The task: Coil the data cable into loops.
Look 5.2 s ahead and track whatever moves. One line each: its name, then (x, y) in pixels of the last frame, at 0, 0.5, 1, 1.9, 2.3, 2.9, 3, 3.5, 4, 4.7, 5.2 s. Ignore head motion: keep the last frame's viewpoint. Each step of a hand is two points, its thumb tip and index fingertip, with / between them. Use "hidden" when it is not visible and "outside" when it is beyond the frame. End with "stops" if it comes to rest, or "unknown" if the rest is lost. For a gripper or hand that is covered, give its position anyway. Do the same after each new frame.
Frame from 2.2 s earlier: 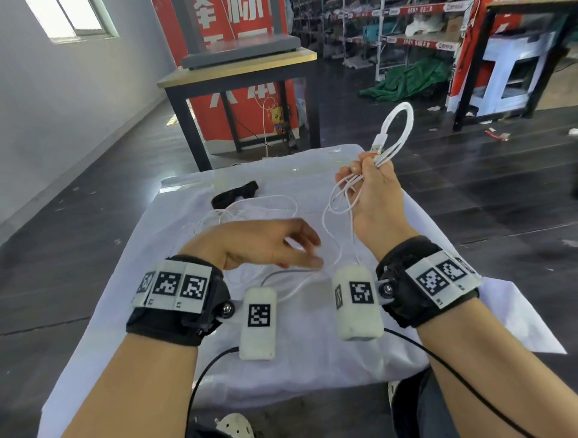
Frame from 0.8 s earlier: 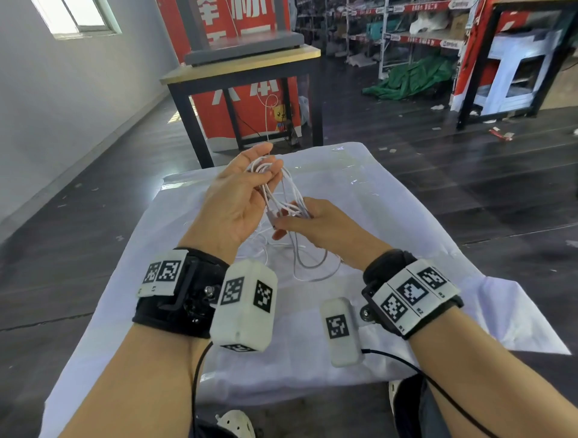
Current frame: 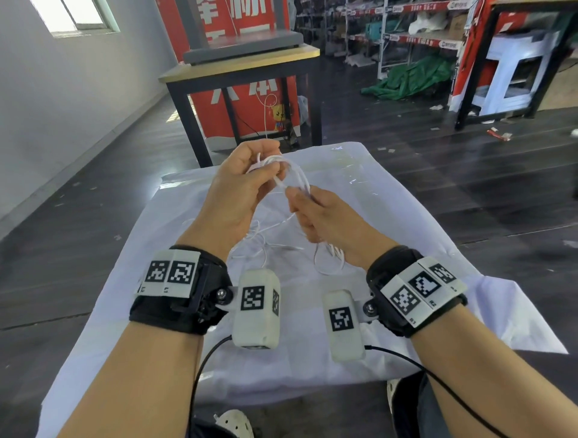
white data cable: (298, 185) (376, 173) (368, 167) (302, 209) (337, 178) (369, 175) (347, 176) (307, 195) (297, 208) (293, 213) (288, 217)
left hand: (275, 163)/(280, 148) (328, 256)/(340, 246) (302, 217)/(313, 220) (294, 195)/(289, 190) (241, 182)/(243, 186) (235, 190)/(232, 191) (243, 199)/(227, 169) (275, 188)/(276, 195) (263, 171)/(266, 168) (269, 175)/(268, 180) (263, 164)/(269, 179)
right hand: (287, 186)/(294, 209) (386, 143)/(373, 166) (360, 167)/(357, 177) (288, 213)/(295, 230) (337, 176)/(332, 191) (374, 171)/(364, 184) (348, 173)/(341, 192) (298, 194)/(301, 212) (285, 213)/(290, 221) (278, 214)/(282, 226) (291, 202)/(278, 213)

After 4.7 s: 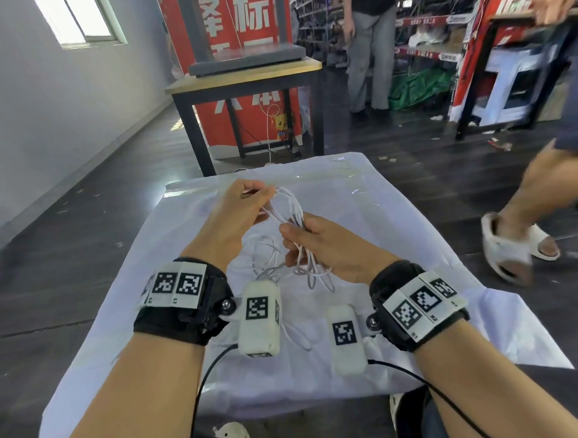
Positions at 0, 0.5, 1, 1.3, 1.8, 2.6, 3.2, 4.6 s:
white data cable: (296, 224) (292, 227) (293, 227) (297, 225) (293, 236) (296, 231) (296, 232) (297, 221)
left hand: (272, 186)/(272, 191) (267, 176)/(273, 190) (272, 173)/(272, 191) (276, 168)/(281, 189) (275, 181)/(274, 201) (260, 177)/(260, 198) (267, 177)/(267, 199) (261, 158)/(270, 182)
right hand: (281, 225)/(285, 237) (294, 213)/(281, 224) (299, 202)/(298, 208) (288, 217)/(283, 221) (311, 194)/(315, 203) (327, 198)/(315, 204) (313, 215)/(320, 211) (283, 220)/(288, 226)

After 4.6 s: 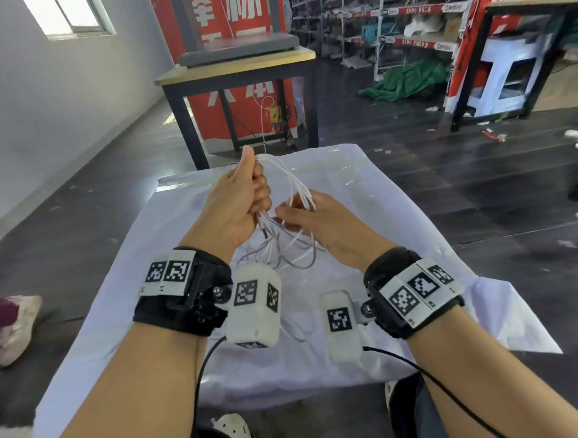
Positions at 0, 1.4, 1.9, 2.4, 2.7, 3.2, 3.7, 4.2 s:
white data cable: (289, 212) (389, 173) (402, 167) (330, 189) (307, 214) (330, 195) (352, 204) (299, 217)
left hand: (251, 148)/(261, 173) (256, 184)/(265, 188) (261, 172)/(271, 174) (308, 217)/(317, 215) (294, 192)/(297, 191) (237, 152)/(246, 161) (279, 209)/(276, 220) (285, 180)/(288, 188)
right hand: (275, 211)/(280, 218) (402, 153)/(387, 167) (396, 152)/(380, 170) (315, 190)/(316, 200) (295, 217)/(295, 228) (326, 199)/(334, 209) (356, 181)/(348, 184) (297, 225)/(300, 228)

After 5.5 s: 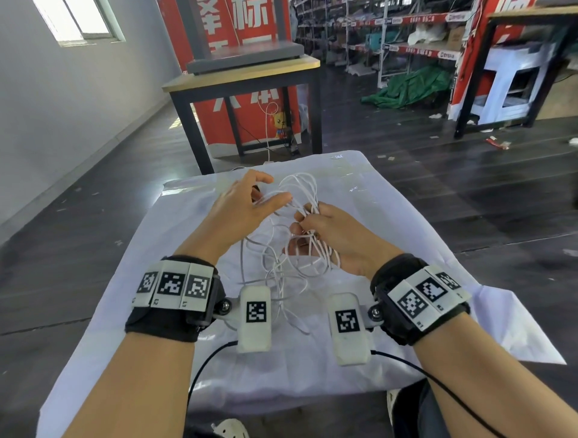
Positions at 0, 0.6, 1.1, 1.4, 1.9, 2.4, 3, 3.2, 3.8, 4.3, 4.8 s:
white data cable: (305, 221) (292, 223) (294, 221) (304, 222) (334, 200) (336, 202) (381, 188) (388, 186) (384, 191) (394, 194) (368, 186)
left hand: (290, 191)/(276, 180) (273, 199)/(278, 187) (268, 187)/(284, 184) (281, 180)/(298, 184) (287, 179)/(296, 154) (305, 202)/(299, 212) (214, 185)/(219, 182) (211, 188)/(228, 187) (278, 246)/(285, 247) (210, 229)/(247, 218) (291, 232)/(300, 208)
right hand: (297, 224)/(294, 220) (280, 230)/(281, 252) (283, 232)/(285, 252) (281, 233)/(280, 233) (309, 190)/(299, 208) (314, 188)/(306, 196) (380, 173)/(370, 172) (390, 171)/(379, 170) (385, 170)/(374, 168) (401, 169)/(389, 167) (360, 154)/(349, 161)

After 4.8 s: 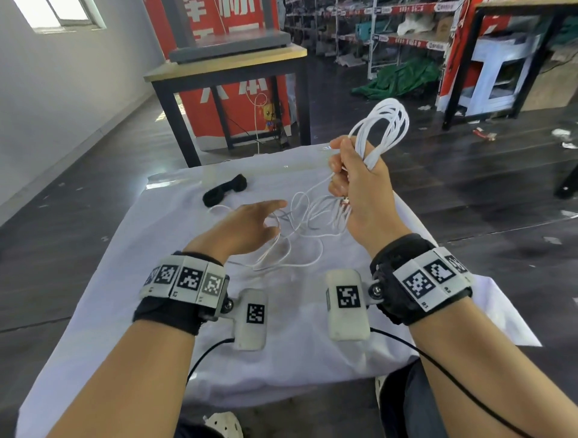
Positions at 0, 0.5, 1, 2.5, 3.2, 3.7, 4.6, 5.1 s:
white data cable: (352, 176) (371, 174) (395, 176) (391, 189) (292, 223) (291, 216) (295, 210) (329, 193)
left hand: (276, 224)/(286, 200) (248, 188)/(247, 189) (185, 165)/(210, 147) (293, 245)/(304, 248) (282, 178)/(286, 187) (280, 179)/(281, 189) (256, 168)/(264, 175) (290, 231)/(274, 222)
right hand: (343, 144)/(332, 150) (361, 156)/(348, 158) (401, 156)/(388, 157) (412, 166)/(406, 164) (275, 184)/(279, 229) (270, 220)/(285, 232) (286, 179)/(293, 205) (337, 159)/(327, 175)

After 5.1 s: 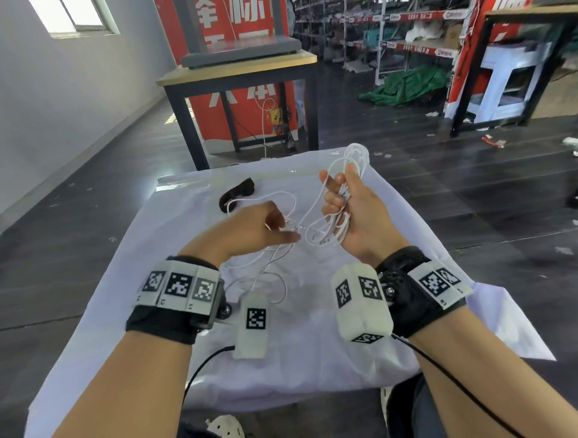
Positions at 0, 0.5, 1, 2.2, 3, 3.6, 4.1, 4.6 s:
white data cable: (339, 199) (356, 196) (348, 188) (361, 190) (356, 191) (347, 195) (348, 199) (317, 209)
left hand: (299, 236)/(283, 226) (298, 230)/(304, 225) (290, 224)/(294, 223) (244, 200)/(252, 181) (267, 196)/(271, 215) (277, 206)/(281, 204) (266, 182)/(279, 178) (259, 162)/(277, 162)
right hand: (348, 165)/(337, 181) (371, 161)/(356, 173) (353, 160)/(344, 175) (376, 158)/(365, 176) (369, 157)/(358, 174) (359, 158)/(350, 176) (360, 164)/(350, 183) (311, 191)/(313, 210)

